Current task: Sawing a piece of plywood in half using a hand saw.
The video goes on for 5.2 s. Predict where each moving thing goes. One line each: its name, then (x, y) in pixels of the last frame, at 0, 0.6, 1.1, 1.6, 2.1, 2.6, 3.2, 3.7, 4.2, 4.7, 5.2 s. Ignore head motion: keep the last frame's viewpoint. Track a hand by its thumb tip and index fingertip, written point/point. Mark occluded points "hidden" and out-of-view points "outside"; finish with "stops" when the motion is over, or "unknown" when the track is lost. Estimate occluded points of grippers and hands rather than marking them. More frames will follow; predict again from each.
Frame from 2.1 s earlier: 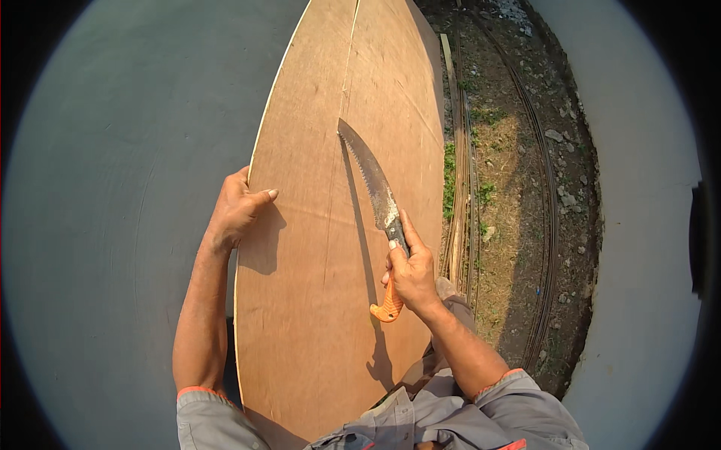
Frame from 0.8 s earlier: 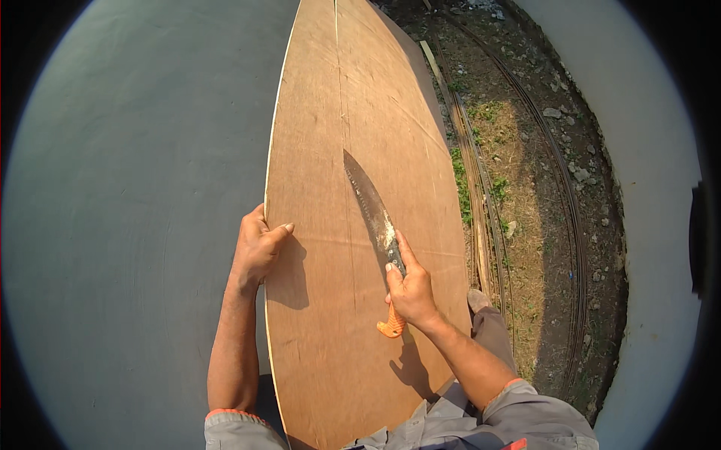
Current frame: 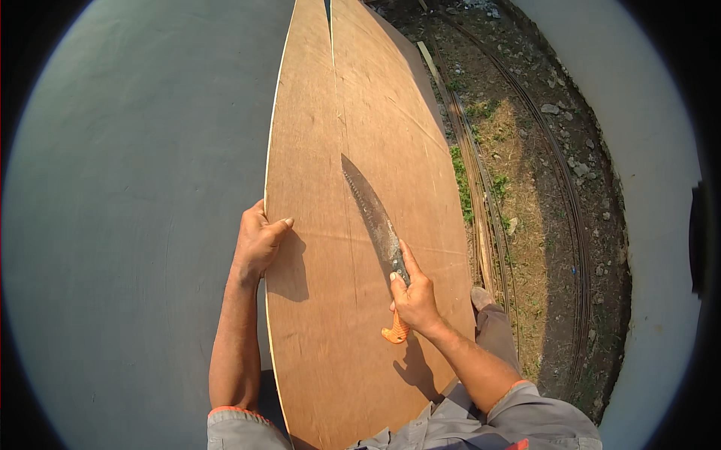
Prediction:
curved hand saw with orange handle: (389, 247) (360, 212) (377, 252) (397, 263) (385, 244) (362, 226) (395, 278) (404, 285) (384, 256) (364, 239) (362, 258)
large plywood sheet: (363, 225) (361, 227) (354, 234) (356, 238) (364, 232) (363, 232) (352, 243) (354, 244) (363, 241) (361, 240) (354, 240)
right hand: (388, 269)/(396, 234) (363, 234)/(371, 202) (380, 265)/(387, 229) (398, 287)/(402, 248) (391, 269)/(397, 233) (372, 249)/(376, 217) (399, 303)/(403, 264) (405, 309)/(408, 270) (387, 283)/(391, 247) (371, 259)/(377, 227) (366, 280)/(371, 245)

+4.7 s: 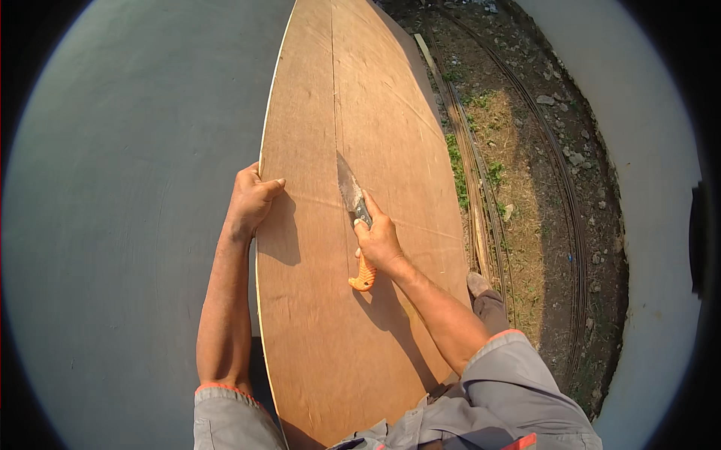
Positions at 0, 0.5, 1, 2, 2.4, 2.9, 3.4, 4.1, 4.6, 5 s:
curved hand saw with orange handle: (359, 211) (357, 230) (389, 269) (392, 276) (400, 290) (425, 294) (577, 314) (591, 271) (596, 257) (581, 283)
large plywood sheet: (356, 211) (349, 212) (348, 217) (353, 219) (352, 218) (359, 214) (373, 204) (358, 260) (372, 278) (360, 267)
left hand: (286, 178)/(284, 167) (270, 186)/(270, 174) (271, 185)/(272, 174) (276, 184)/(276, 173) (271, 184)/(272, 174) (274, 181)/(275, 171) (280, 185)/(277, 178) (256, 280)/(238, 279) (240, 273)/(227, 268) (236, 273)/(225, 272)
right hand: (366, 231)/(372, 201) (362, 252)/(366, 218) (390, 292)/(395, 253) (397, 304)/(402, 264) (398, 315)/(403, 276) (442, 338)/(446, 299) (576, 337)/(581, 323) (596, 284)/(597, 280) (605, 261)/(607, 259) (590, 290)/(590, 285)

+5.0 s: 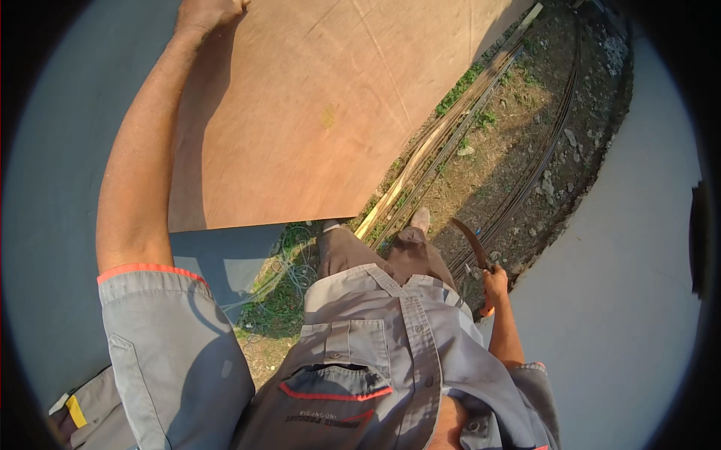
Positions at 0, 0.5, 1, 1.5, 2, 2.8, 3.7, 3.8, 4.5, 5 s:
curved hand saw with orange handle: (482, 259) (435, 195) (369, 124) (374, 81) (365, 67) (354, 81) (359, 45) (348, 62) (360, 68) (344, 52)
large plywood sheet: (344, 62) (347, 59) (363, 44) (378, 37) (382, 31) (388, 39) (385, 38) (374, 35) (388, 45) (378, 38)
left hand: outside outside outside outside (274, 1)/outside outside outside outside outside outside
right hand: (484, 272)/(487, 269) (424, 231)/(442, 211) (354, 166)/(380, 139) (362, 97)/(389, 77) (348, 93)/(375, 73) (340, 105)/(373, 81) (351, 66)/(376, 48) (335, 83)/(362, 62) (340, 89)/(369, 70) (330, 78)/(361, 58)

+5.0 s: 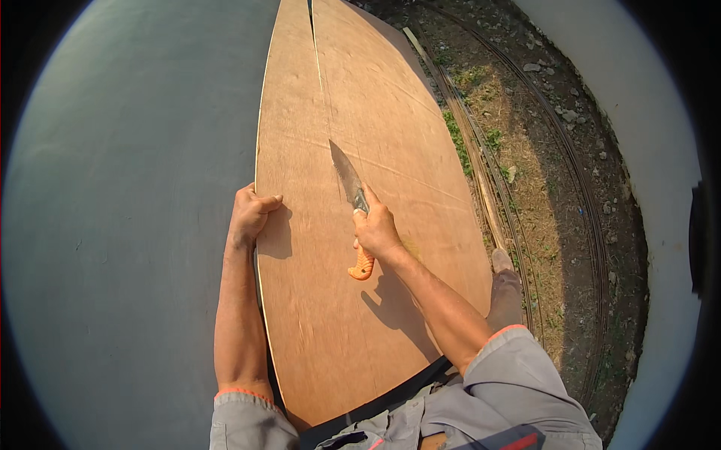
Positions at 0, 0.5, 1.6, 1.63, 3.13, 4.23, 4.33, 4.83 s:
curved hand saw with orange handle: (357, 199) (373, 236) (361, 202) (367, 212) (373, 225) (574, 309) (582, 341) hidden
large plywood sheet: (365, 171) (358, 176) (366, 172) (365, 174) (367, 176) (368, 190) stops
left hand: (279, 195)/(277, 186) (278, 196)/(276, 187) (282, 192)/(282, 185) (279, 193)/(279, 186) (281, 196)/(279, 185) (289, 185)/(287, 180) (288, 185)/(286, 181) (298, 170)/(292, 171)
right hand: (366, 223)/(371, 193) (378, 255)/(383, 220) (369, 228)/(373, 197) (372, 239)/(376, 206) (373, 251)/(378, 215) (576, 334)/(580, 331) (580, 361)/(582, 358) (568, 389)/(577, 393)

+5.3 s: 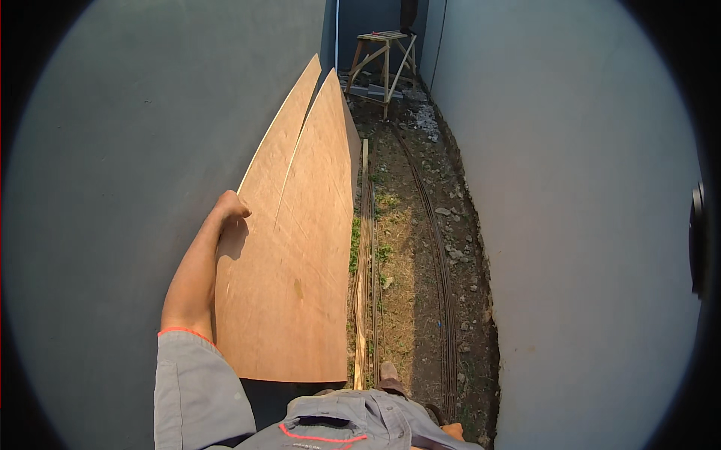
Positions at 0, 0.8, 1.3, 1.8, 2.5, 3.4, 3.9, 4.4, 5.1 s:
curved hand saw with orange handle: hidden (439, 333) (468, 366) (475, 358) (477, 381) (466, 353) (470, 369) (465, 381) (401, 302)
large plywood sheet: (295, 238) (298, 242) (301, 248) (297, 260) (294, 261) (298, 265) (290, 254) (292, 248) (290, 245)
left hand: (247, 214)/(235, 209) (225, 265)/(204, 259) (213, 262)/(195, 259) (193, 267)/(174, 262) (188, 269)/(167, 264) (200, 263)/(182, 258) (186, 268)/(167, 264) (176, 273)/(161, 269) (206, 265)/(190, 262)
right hand: (437, 428)/(448, 430) (447, 344)/(450, 345) (481, 378)/(484, 377) (484, 368)/(485, 366) (483, 390)/(487, 392) (472, 359)/(476, 359) (471, 375)/(474, 376) (465, 388)/(470, 390) (413, 323)/(415, 308)

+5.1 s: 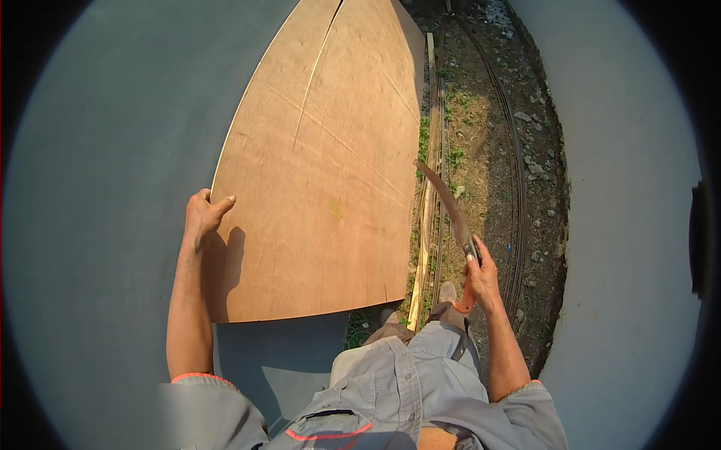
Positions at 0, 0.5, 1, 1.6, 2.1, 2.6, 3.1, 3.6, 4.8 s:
curved hand saw with orange handle: (462, 231) (360, 220) (351, 219) (350, 220) (350, 210) (339, 187) (328, 178) (323, 195) (342, 208)
large plywood sheet: (327, 163) (316, 176) (322, 171) (325, 171) (329, 166) (329, 161) (331, 156) (331, 154) (329, 167)
left hand: (232, 200)/(218, 199) (262, 169)/(257, 164) (263, 163)/(260, 157) (263, 163)/(259, 158) (266, 173)/(264, 161) (262, 176)/(260, 166) (257, 178)/(259, 167) (250, 178)/(251, 168) (262, 160)/(261, 155)
right hand: (471, 260)/(478, 239) (365, 251)/(375, 224) (353, 247)/(363, 221) (353, 248)/(361, 222) (349, 234)/(359, 209) (339, 206)/(349, 181) (326, 201)/(341, 177) (321, 219)/(334, 192) (339, 229)/(347, 210)

